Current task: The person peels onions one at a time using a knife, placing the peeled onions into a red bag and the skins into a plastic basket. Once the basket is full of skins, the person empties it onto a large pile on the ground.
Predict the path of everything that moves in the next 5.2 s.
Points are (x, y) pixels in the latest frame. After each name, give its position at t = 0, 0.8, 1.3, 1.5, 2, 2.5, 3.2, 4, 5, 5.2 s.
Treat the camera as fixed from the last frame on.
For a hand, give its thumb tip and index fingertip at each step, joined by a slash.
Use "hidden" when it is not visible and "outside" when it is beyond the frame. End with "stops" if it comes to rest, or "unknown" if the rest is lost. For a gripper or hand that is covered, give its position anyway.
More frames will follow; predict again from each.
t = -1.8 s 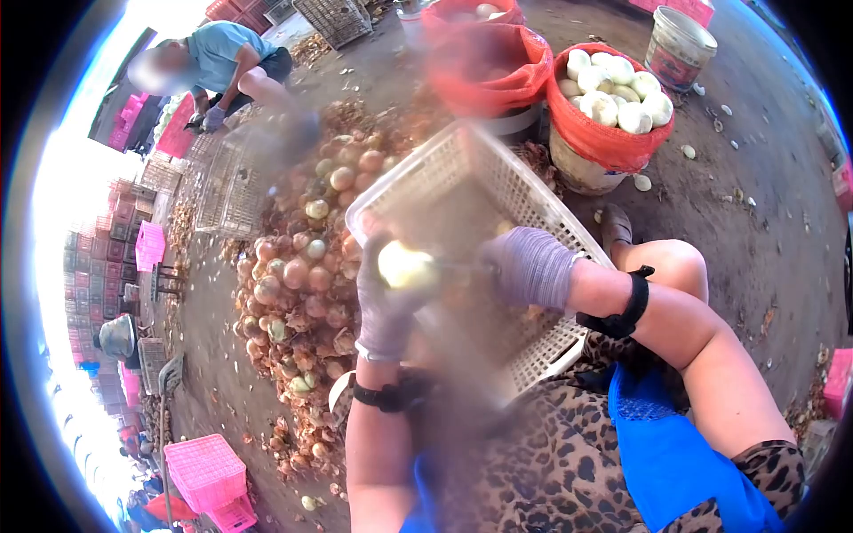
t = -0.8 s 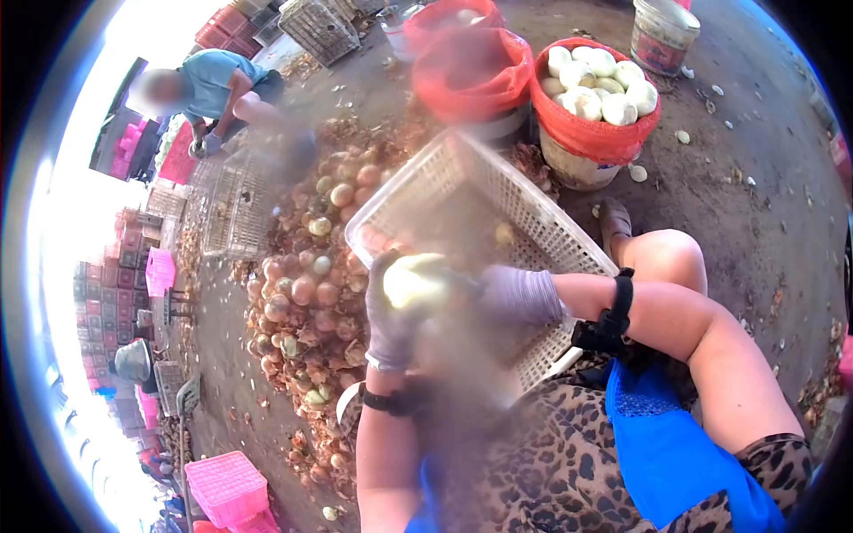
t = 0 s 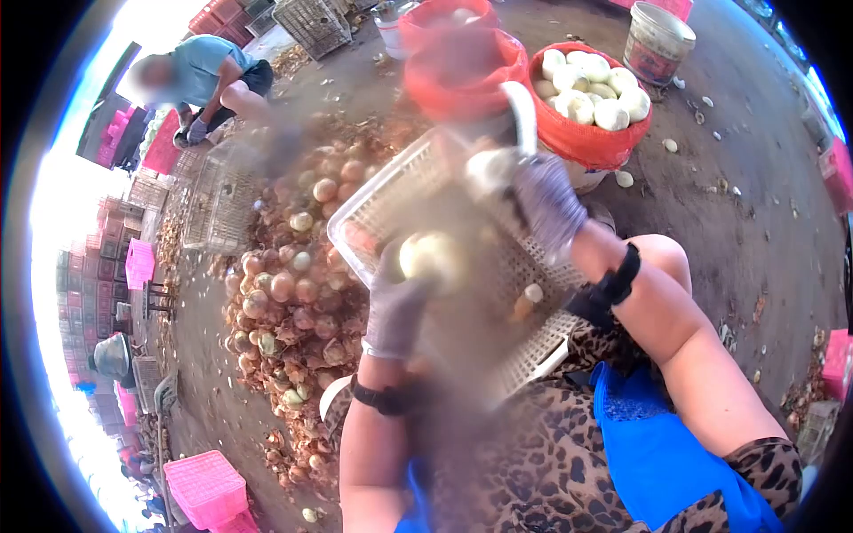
curved peeling knife: (525, 136) (449, 266) (471, 204) (460, 249) (461, 254) (458, 248) (448, 246) (479, 228) (464, 257) (484, 251)
peeled white onion: (432, 261) (435, 252) (399, 266) (383, 249) (395, 240) (422, 246) (410, 242) (433, 220) (448, 241) (457, 252)
left hand: (434, 272)/(426, 237) (464, 269)/(433, 225) (396, 282)/(408, 246) (393, 264)/(389, 221) (398, 246)/(389, 221) (420, 236)/(433, 229) (395, 229)/(419, 222) (438, 242)/(436, 225) (478, 255)/(455, 223) (480, 263)/(467, 238)
right hand: (482, 193)/(473, 185) (460, 264)/(463, 254) (482, 233)/(479, 217) (449, 265)/(440, 235) (464, 271)/(445, 240) (469, 275)/(452, 251) (470, 264)/(453, 228) (471, 235)/(472, 228) (477, 260)/(478, 250) (479, 251)/(494, 241)

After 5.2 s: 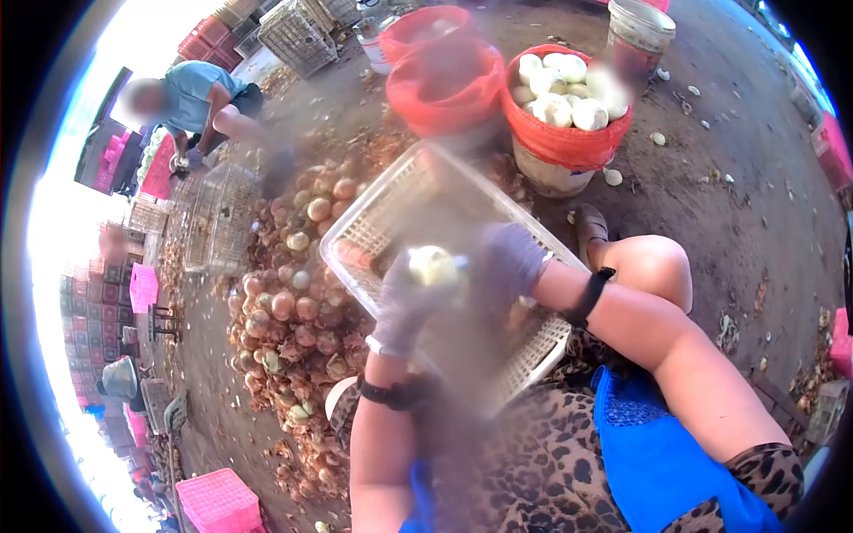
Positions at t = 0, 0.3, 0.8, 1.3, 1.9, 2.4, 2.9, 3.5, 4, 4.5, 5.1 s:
curved peeling knife: (461, 263) (485, 246) (479, 253) (457, 277) (450, 278) (358, 278) (440, 195) (406, 272) (417, 276) (428, 272) (446, 252)
peeled white onion: (432, 266) (423, 252) hidden hidden hidden hidden hidden hidden hidden hidden hidden
large onion: hidden hidden hidden hidden (373, 298) (315, 287) (394, 245) (351, 271) (365, 286) (371, 291) (401, 277)
left hand: (453, 275)/(442, 252) (414, 243)/(430, 240) (287, 206)/(295, 190) (365, 322)/(356, 313) (380, 295)/(371, 290) (289, 289)/(298, 282) (417, 276)/(370, 209) (321, 279)/(358, 245) (327, 287)/(355, 252) (321, 285)/(362, 252) (347, 267)/(399, 253)
right hand: (455, 264)/(471, 252) (503, 258)/(505, 255) (506, 260)/(508, 257) (468, 284)/(467, 272) (458, 284)/(453, 272) (371, 307)/(362, 300) (425, 231)/(405, 220) (431, 297)/(428, 281) (442, 280)/(441, 271) (446, 283)/(444, 279) (435, 258)/(423, 243)

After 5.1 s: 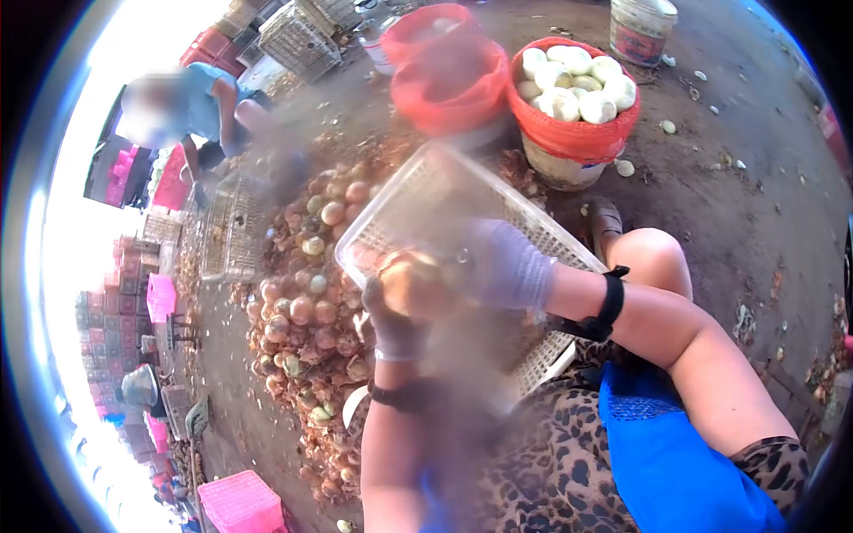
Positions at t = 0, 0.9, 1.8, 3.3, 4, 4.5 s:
curved peeling knife: (457, 257) (461, 221) (438, 269) (446, 269) (427, 247) (459, 223)
large onion: (414, 282) (393, 277) (416, 266) (396, 255) (386, 256) (427, 260)
left hand: (360, 276)/(412, 259) (343, 295)/(389, 244) (408, 276)/(418, 244) (409, 265)/(380, 235) (372, 264)/(394, 242) (419, 282)/(421, 228)
right hand: (446, 264)/(434, 249) (462, 239)/(460, 218) (453, 275)/(441, 233) (454, 288)/(451, 263) (443, 265)/(444, 253) (441, 252)/(438, 248)

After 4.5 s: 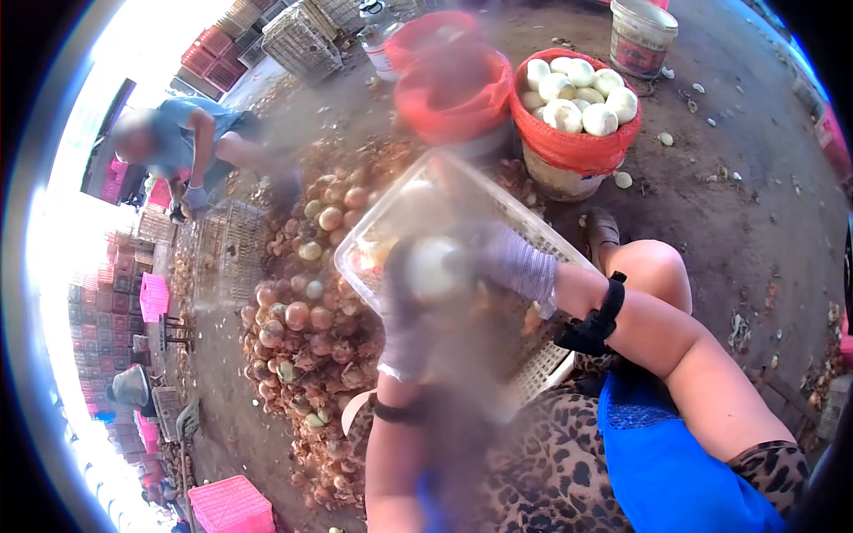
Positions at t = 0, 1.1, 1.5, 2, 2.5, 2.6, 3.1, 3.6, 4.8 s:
curved peeling knife: (467, 232) (511, 184) (493, 211) (489, 207) (496, 208) (496, 202) (508, 190) (475, 96) (445, 262)
large onion: (435, 268) (469, 220) (461, 247) (454, 243) (457, 243) (456, 241) (471, 214) (433, 95) hidden
left hand: (429, 290)/(430, 235) (447, 295)/(446, 281) (471, 276)/(441, 230) (430, 241)/(454, 231) (467, 250)/(439, 236) (469, 257)/(442, 241) (492, 327)/(485, 300) (312, 374)/(305, 363) (321, 319)/(331, 312)
right hand: (449, 261)/(445, 256) (485, 220)/(473, 216) (475, 245)/(466, 246) (469, 240)/(460, 236) (470, 253)/(460, 253) (471, 252)/(459, 252) (490, 208)/(467, 219) (471, 94)/(452, 105) (446, 294)/(448, 287)

